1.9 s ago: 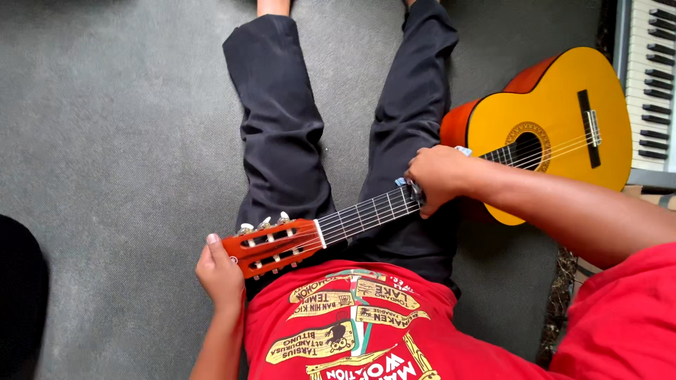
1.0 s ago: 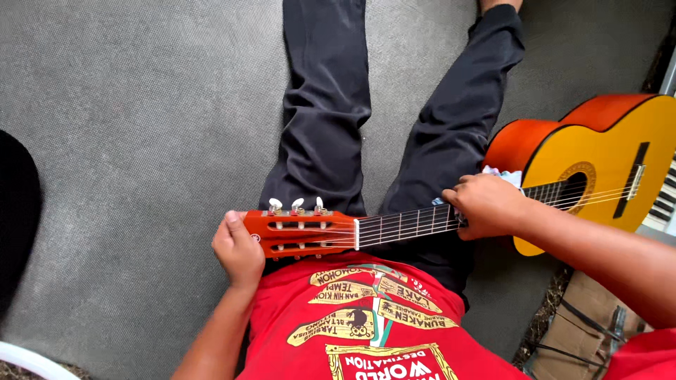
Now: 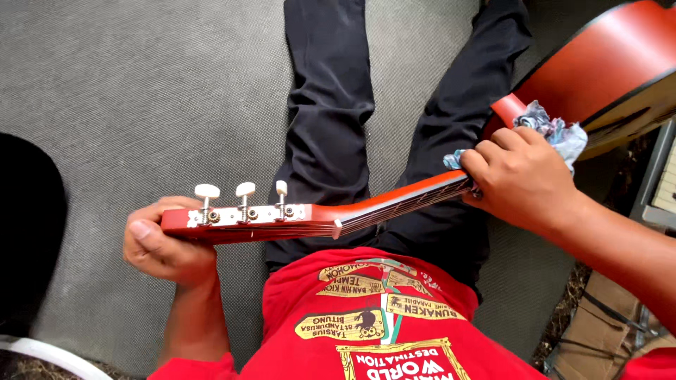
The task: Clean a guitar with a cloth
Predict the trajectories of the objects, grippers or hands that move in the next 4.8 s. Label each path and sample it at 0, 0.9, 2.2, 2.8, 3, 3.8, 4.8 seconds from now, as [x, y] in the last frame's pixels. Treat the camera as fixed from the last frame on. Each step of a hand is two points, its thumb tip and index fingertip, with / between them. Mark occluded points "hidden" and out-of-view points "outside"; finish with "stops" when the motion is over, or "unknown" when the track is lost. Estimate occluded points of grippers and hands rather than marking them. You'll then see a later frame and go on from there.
orange classical guitar with yellow top: [549, 93] [538, 167] [562, 116] [556, 142] [556, 145] [550, 149] [543, 149]
blue and pink patterned cloth: [551, 133] [489, 233] [501, 133] [488, 144] [488, 145] [488, 144] [479, 149]
left hand: [136, 221]/[187, 217] [150, 272]/[192, 239] [213, 223]/[212, 192] [207, 185]/[215, 161] [203, 178]/[212, 156] [203, 155]/[214, 139] [213, 161]/[222, 153]
right hand: [466, 186]/[479, 168] [457, 248]/[438, 222] [439, 183]/[438, 163] [427, 178]/[427, 158] [422, 179]/[424, 156] [420, 178]/[427, 152] [419, 183]/[422, 160]

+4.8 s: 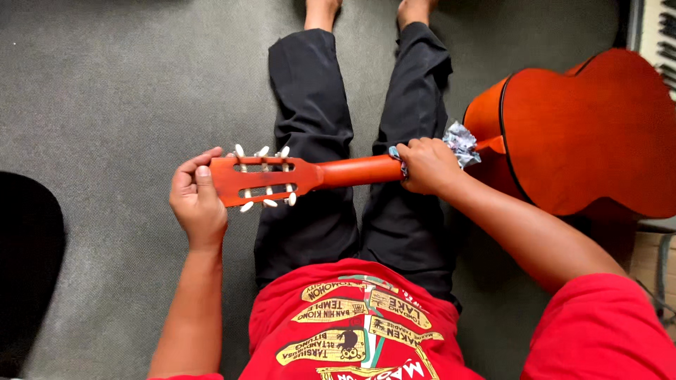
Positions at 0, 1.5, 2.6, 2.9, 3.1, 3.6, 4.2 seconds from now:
orange classical guitar with yellow top: [513, 142] [522, 126] [505, 110] [501, 115] [501, 126] [505, 147] [489, 153]
blue and pink patterned cloth: [459, 146] [465, 122] [451, 115] [451, 116] [456, 124] [468, 140] [217, 216]
left hand: [198, 166]/[207, 159] [171, 138]/[180, 127] [182, 125]/[186, 108] [186, 128]/[190, 111] [190, 153]/[197, 136] [215, 198]/[230, 180] [214, 199]/[225, 168]
right hand: [404, 182]/[405, 159] [402, 160]/[406, 134] [399, 152]/[399, 128] [400, 153]/[399, 127] [405, 162]/[404, 137] [424, 170]/[412, 152] [243, 232]/[225, 218]

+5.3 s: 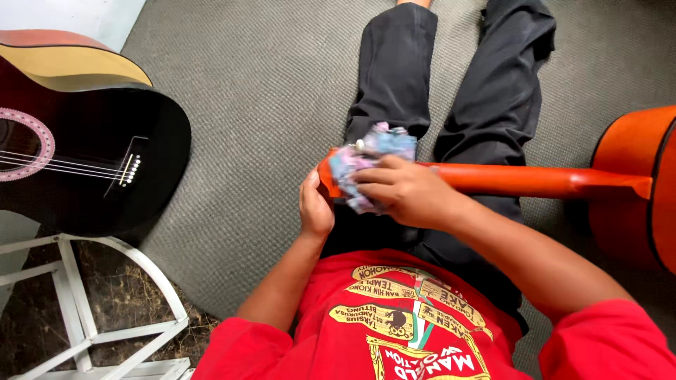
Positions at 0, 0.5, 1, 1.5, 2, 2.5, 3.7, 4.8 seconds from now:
blue and pink patterned cloth: [364, 164] [441, 178] [388, 182] [392, 171] [375, 174] [320, 171] [407, 186] [438, 174]
left hand: [316, 169]/[335, 158] [312, 172]/[344, 162] [300, 167]/[332, 145] [300, 169]/[319, 155] [310, 168]/[321, 153] [312, 176]/[325, 167] [318, 168]/[329, 152] [316, 168]/[328, 151]
right hand: [370, 196]/[359, 190] [448, 198]/[442, 171] [392, 204]/[388, 183] [394, 194]/[394, 169] [382, 194]/[378, 176] [329, 195]/[318, 174] [418, 191]/[410, 177] [452, 159]/[449, 150]

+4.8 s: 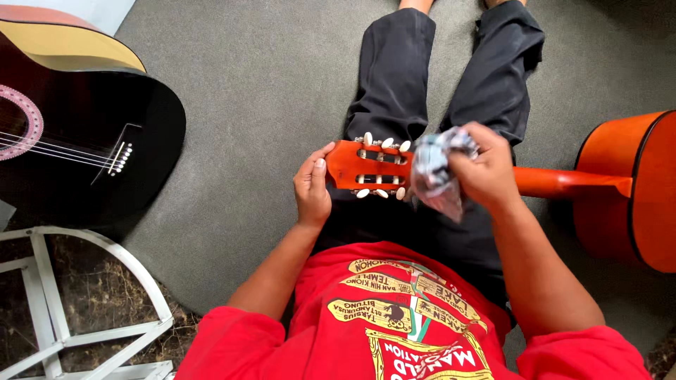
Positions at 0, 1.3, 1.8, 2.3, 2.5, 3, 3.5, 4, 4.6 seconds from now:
blue and pink patterned cloth: [437, 169] [343, 162] [440, 151] [357, 165] [406, 167] [360, 154] [437, 182] [346, 170] [349, 159]
right hand: [451, 155]/[448, 145] [343, 197]/[340, 166] [430, 158]/[441, 156] [369, 187]/[373, 171] [413, 173]/[415, 165] [375, 165]/[374, 159] [445, 197]/[452, 188] [353, 187]/[354, 174] [344, 177]/[351, 168]

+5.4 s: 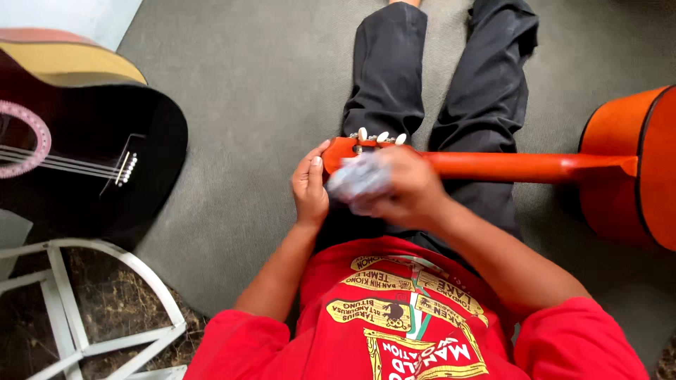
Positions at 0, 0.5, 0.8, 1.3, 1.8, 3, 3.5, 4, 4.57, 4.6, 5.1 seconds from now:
blue and pink patterned cloth: [359, 182] [438, 188] [397, 131] [449, 173] [367, 163] [426, 165] [334, 167] [403, 164] [373, 174] [380, 173] [334, 292]
right hand: [346, 206]/[346, 195] [441, 169]/[436, 158] [387, 149]/[396, 124] [461, 181]/[466, 174] [373, 178]/[367, 173] [436, 178]/[441, 173] [336, 176]/[343, 171] [400, 162]/[397, 154] [384, 173]/[390, 169] [389, 173]/[398, 167] [322, 279]/[328, 286]

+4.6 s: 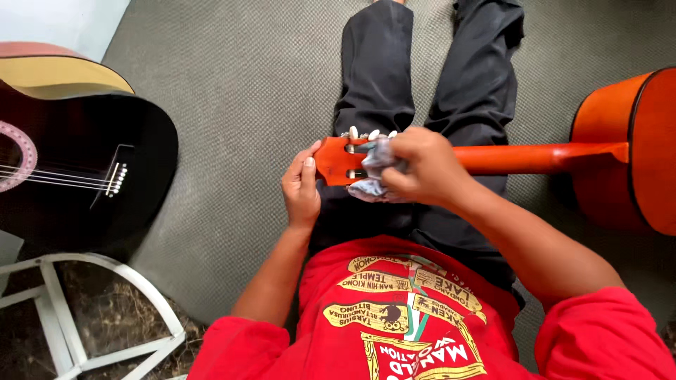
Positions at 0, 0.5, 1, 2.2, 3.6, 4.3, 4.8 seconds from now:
blue and pink patterned cloth: [375, 171] [334, 294] [341, 266] [331, 157] [416, 158] [406, 155] [447, 80]
right hand: [384, 171]/[393, 165] [321, 281]/[328, 288] [350, 278]/[337, 260] [341, 175]/[339, 153] [420, 185]/[418, 171] [406, 184]/[413, 180] [454, 85]/[464, 76]

